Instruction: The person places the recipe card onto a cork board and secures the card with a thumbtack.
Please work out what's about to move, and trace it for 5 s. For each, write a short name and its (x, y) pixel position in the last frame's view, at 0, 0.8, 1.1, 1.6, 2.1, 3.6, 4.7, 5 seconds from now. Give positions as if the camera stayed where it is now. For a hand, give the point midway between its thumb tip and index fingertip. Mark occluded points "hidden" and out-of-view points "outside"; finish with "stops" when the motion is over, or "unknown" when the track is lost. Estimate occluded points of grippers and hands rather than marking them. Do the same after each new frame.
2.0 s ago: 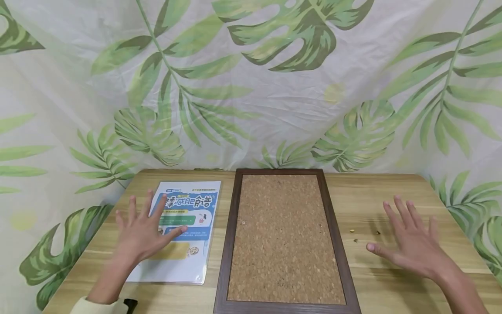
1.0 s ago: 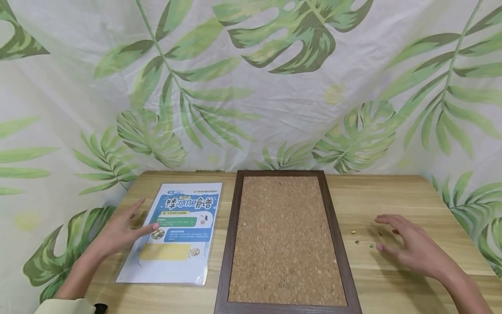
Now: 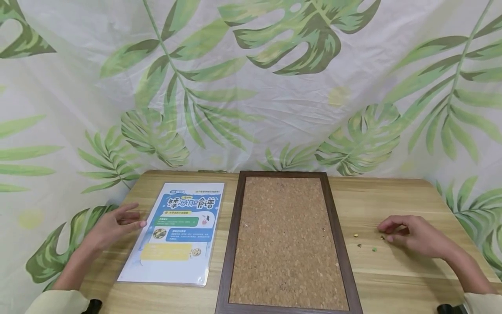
laminated recipe card: (180, 230) (180, 231) (182, 231) (186, 230) (185, 229) (215, 217) (259, 229) (269, 231)
purple thumbtack: (383, 238) (383, 238) (383, 239) (382, 239) (376, 238) (355, 234) (340, 230) (337, 227)
left hand: (135, 212) (144, 218) (144, 219) (144, 217) (143, 213) (171, 206) (214, 210) (223, 212)
right hand: (370, 233) (366, 237) (367, 237) (366, 236) (362, 235) (341, 231) (326, 226) (322, 224)

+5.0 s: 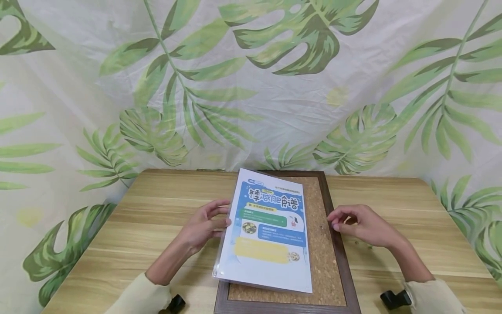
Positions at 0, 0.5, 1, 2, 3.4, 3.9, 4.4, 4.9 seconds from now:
laminated recipe card: (267, 229) (278, 233) (283, 234) stops
purple thumbtack: (334, 225) (327, 224) (318, 220) (292, 207) (265, 195) (261, 192) (258, 189) (255, 186)
left hand: (222, 211) (232, 214) (237, 217) (240, 222) stops
right hand: (320, 222) (314, 221) (305, 219) (281, 206) (254, 193) (251, 189) (249, 187) (245, 184)

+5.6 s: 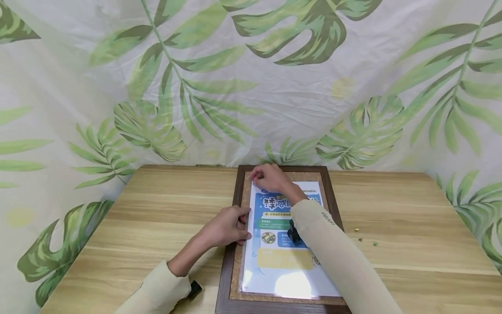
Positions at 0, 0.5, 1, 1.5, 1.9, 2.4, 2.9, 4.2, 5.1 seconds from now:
right hand: (244, 179) (244, 178) (245, 177) (245, 177) (246, 178) (256, 183) (269, 184) (312, 205) (343, 221)

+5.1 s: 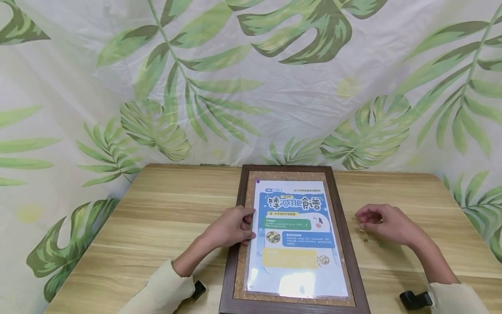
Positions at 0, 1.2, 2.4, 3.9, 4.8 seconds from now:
green thumbtack: hidden (386, 249) (376, 252) (343, 228) (331, 212)
right hand: (347, 222) (370, 240) (360, 248) (328, 225) (316, 209)

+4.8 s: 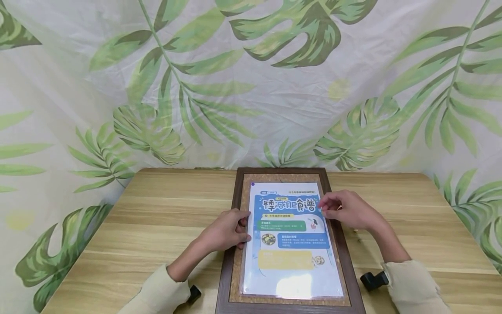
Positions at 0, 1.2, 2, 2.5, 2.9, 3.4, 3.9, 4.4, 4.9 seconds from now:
green thumbtack: (325, 213) (312, 195) (317, 185) (316, 184) hidden hidden hidden (316, 184) (315, 184)
right hand: (311, 210) (300, 193) (304, 183) (305, 182) (304, 181) (304, 180) (305, 179) (306, 180) (307, 183)

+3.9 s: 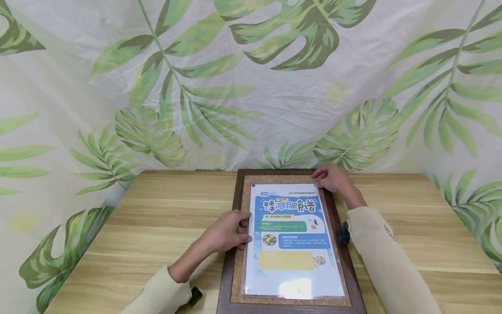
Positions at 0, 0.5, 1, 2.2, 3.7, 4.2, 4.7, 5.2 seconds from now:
yellow thumbtack: (355, 231) (355, 231) (355, 231) (355, 231) (360, 237) (358, 241) (350, 247) (337, 259)
right hand: (305, 180) (306, 181) (307, 184) (325, 204) (345, 234) (345, 241) (337, 245) (323, 256)

